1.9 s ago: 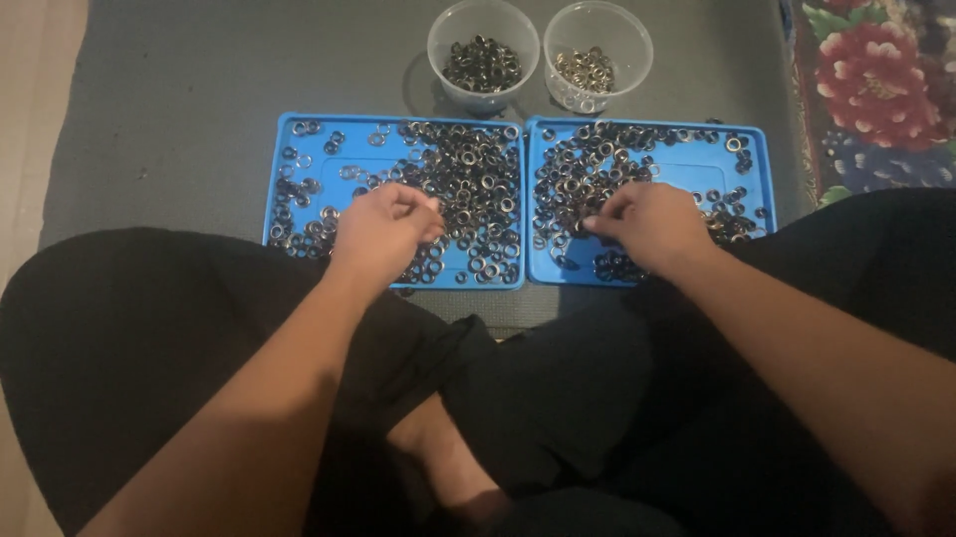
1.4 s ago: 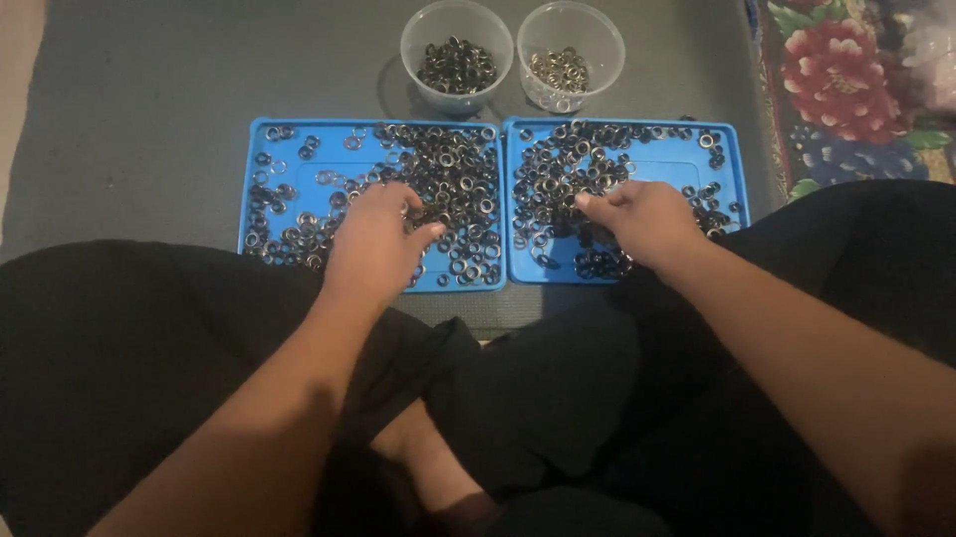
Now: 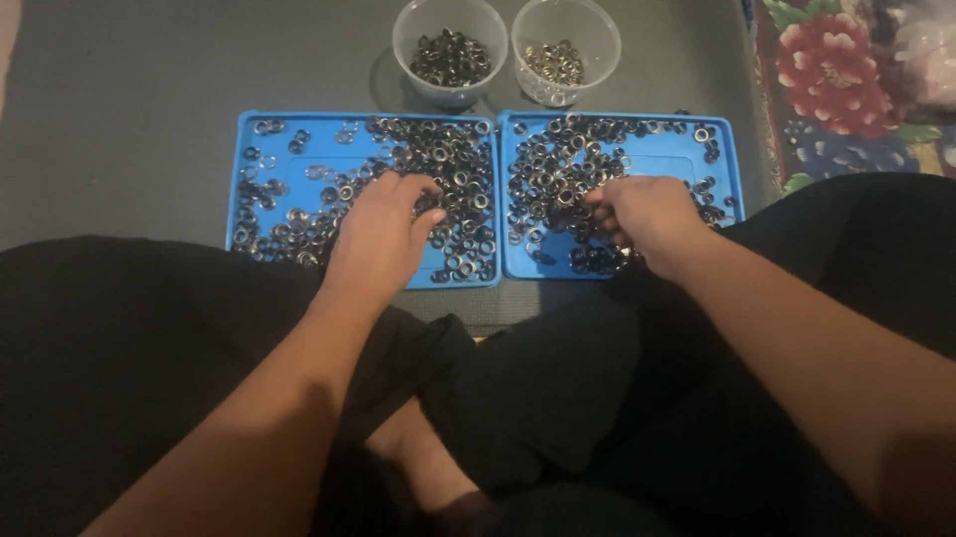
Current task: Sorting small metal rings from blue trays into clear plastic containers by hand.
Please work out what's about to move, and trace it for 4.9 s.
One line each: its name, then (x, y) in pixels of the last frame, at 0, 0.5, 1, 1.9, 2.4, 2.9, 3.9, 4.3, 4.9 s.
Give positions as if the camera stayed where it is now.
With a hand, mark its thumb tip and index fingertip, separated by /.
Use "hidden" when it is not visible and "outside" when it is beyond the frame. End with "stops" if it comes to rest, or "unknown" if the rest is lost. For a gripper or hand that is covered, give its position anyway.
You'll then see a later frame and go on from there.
small bunch of dark metal rings: (424, 204) (413, 211) (384, 214) (416, 219) (382, 208) (427, 215) (394, 207) hidden hidden
left hand: (432, 215)/(428, 192) (437, 207)/(421, 209) (420, 204)/(408, 201) (438, 227)/(423, 207) (401, 201)/(392, 199) (438, 220)/(434, 214) (408, 203)/(420, 213) (433, 238)/(435, 241) (437, 234)/(434, 234)
right hand: (602, 193)/(592, 202) (590, 193)/(600, 195) (579, 192)/(585, 202) (563, 225)/(568, 218) (564, 226)/(570, 218) (561, 233)/(567, 222) (578, 188)/(566, 208) (552, 239)/(564, 235) (552, 240)/(565, 229)

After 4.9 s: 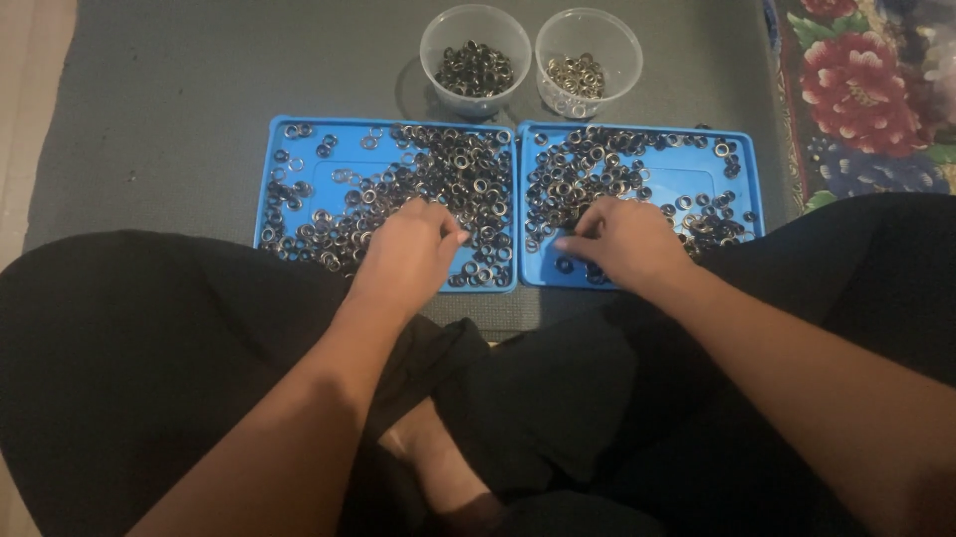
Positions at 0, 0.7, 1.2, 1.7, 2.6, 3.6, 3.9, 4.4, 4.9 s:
small bunch of dark metal rings: hidden hidden (425, 222) (455, 212) (458, 64) hidden hidden hidden hidden
small bunch of silver metal rings: hidden hidden hidden hidden (595, 198) (555, 78) hidden hidden hidden
left hand: (453, 238)/(450, 237) (457, 234)/(448, 238) (445, 234)/(437, 224) (453, 223)/(459, 209) (474, 57)/(448, 57) (459, 218)/(456, 183) (494, 241)/(493, 188) (435, 230)/(446, 196) (459, 231)/(455, 224)
right hand: (568, 246)/(581, 235) (574, 240)/(581, 231) (597, 216)/(596, 211) (587, 213)/(588, 203) (592, 211)/(588, 197) (547, 88)/(547, 78) (577, 240)/(574, 193) (604, 224)/(595, 211) (601, 233)/(596, 220)

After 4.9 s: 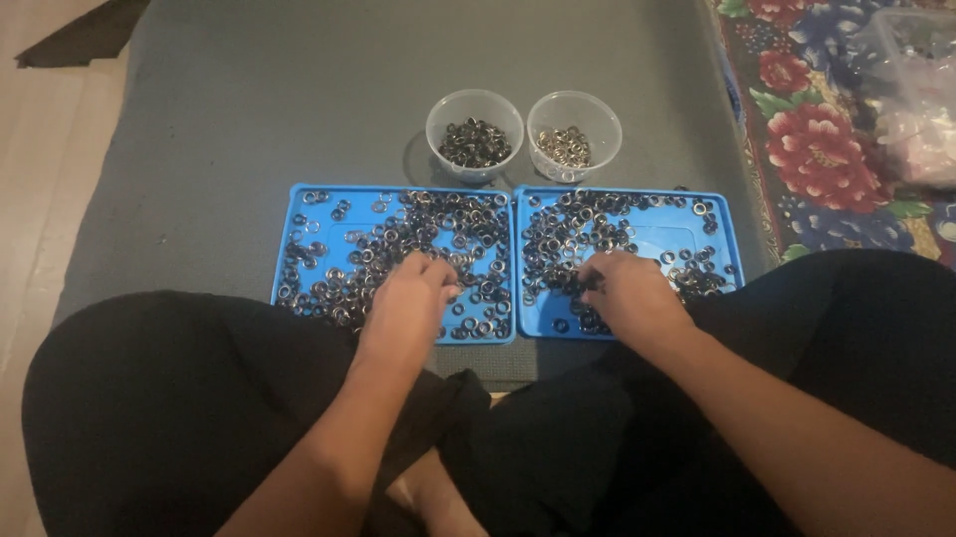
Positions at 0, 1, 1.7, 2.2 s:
left hand: (454, 294)/(450, 287) (450, 285)/(453, 274) (448, 298)/(451, 289) (431, 293)/(440, 275)

